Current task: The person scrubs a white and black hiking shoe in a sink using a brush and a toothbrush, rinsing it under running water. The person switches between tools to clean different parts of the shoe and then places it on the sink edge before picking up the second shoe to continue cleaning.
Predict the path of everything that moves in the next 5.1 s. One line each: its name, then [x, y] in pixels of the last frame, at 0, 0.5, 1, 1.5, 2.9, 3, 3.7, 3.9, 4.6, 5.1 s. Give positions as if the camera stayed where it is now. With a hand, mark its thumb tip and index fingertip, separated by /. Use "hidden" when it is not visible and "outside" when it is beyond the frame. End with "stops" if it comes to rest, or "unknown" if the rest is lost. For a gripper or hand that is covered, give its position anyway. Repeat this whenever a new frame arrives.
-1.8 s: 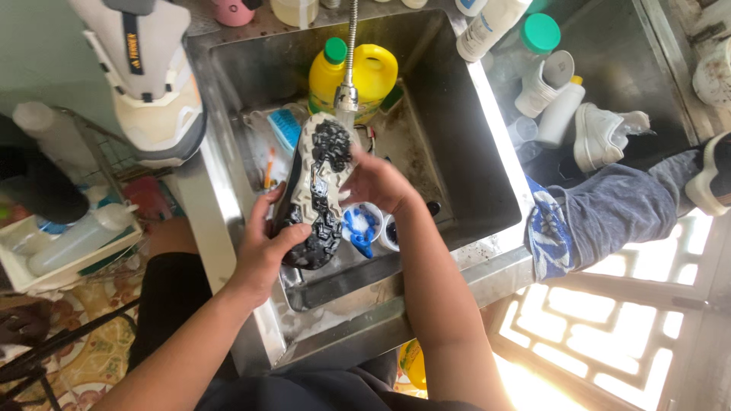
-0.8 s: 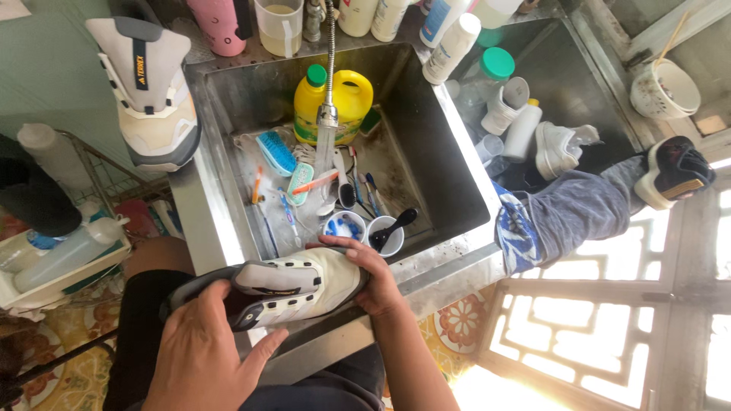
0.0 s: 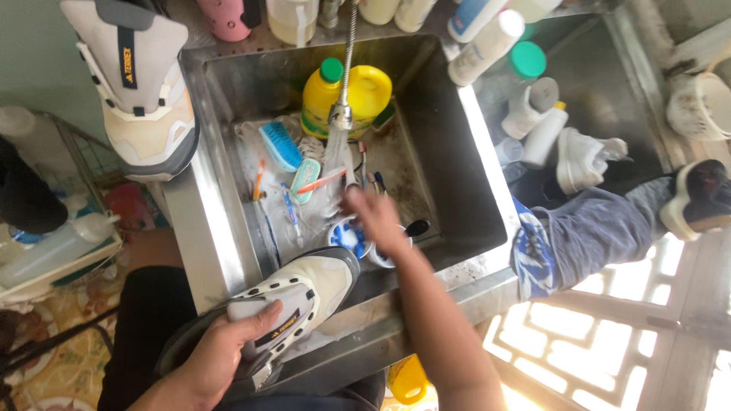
white and black hiking shoe: [272, 320] [265, 297] [266, 284] [206, 265] [216, 232] stops
blue and white toothbrush: [382, 187] [378, 190] [420, 129] [328, 34] [333, 165] [327, 193] [294, 206] [287, 220] [281, 226] [320, 164]
left hand: [274, 300]/[293, 304] [257, 288]/[287, 288] [249, 271]/[283, 262] [225, 238]/[257, 232] [179, 209]/[234, 207] [180, 209]/[235, 209] [176, 209]/[238, 205] [173, 208]/[236, 204] [173, 206]/[236, 204] [180, 210]/[235, 206]
right hand: [351, 195]/[342, 203] [382, 192]/[390, 192] [409, 140]/[413, 125] [339, 51]/[340, 43] [338, 171]/[338, 165] [324, 198]/[324, 190] [297, 224]/[299, 225] [292, 226]/[295, 229] [286, 228]/[286, 231] [325, 182]/[323, 177]

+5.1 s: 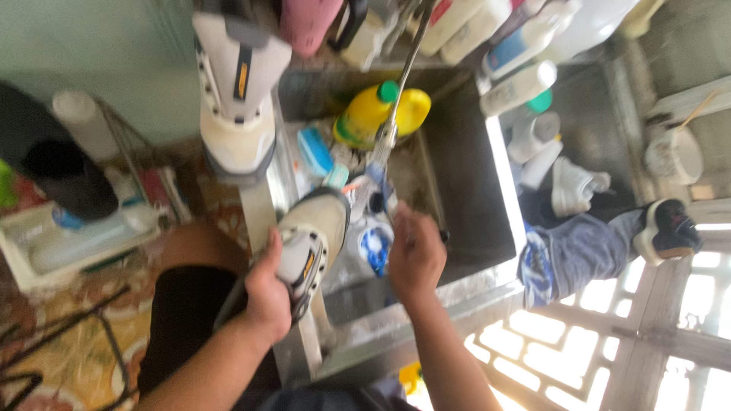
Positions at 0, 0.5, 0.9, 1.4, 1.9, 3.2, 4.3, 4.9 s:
white and black hiking shoe: [297, 253] [294, 260] [289, 257] [291, 256] [294, 265] [299, 269] [294, 259] [289, 266]
blue and white toothbrush: [389, 201] [388, 200] [387, 200] [385, 199] [343, 264] [340, 308] [338, 269] [402, 145]
right hand: [397, 219]/[397, 215] [389, 19]/[389, 26] [395, 27]/[393, 31] [394, 213]/[392, 208] [347, 280]/[351, 270] [340, 327]/[339, 322] [337, 288]/[342, 286] [410, 158]/[413, 166]

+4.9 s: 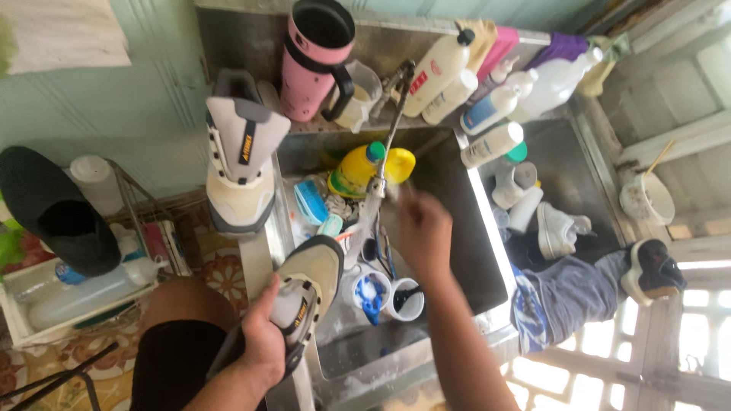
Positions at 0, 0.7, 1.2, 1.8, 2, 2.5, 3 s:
blue and white toothbrush: [395, 192] [398, 170] [400, 153] [345, 285] [358, 289] [357, 279] [408, 140]
left hand: [272, 280]/[297, 279] [280, 284]/[311, 282] [277, 275]/[307, 273] [276, 275]/[305, 276] [276, 273]/[301, 274] [278, 273]/[302, 277] [315, 295]/[330, 302]
right hand: [403, 203]/[406, 210] [379, 90]/[389, 88] [413, 167]/[415, 168] [360, 293]/[360, 285] [369, 293]/[369, 286] [369, 288]/[369, 282] [417, 156]/[420, 151]

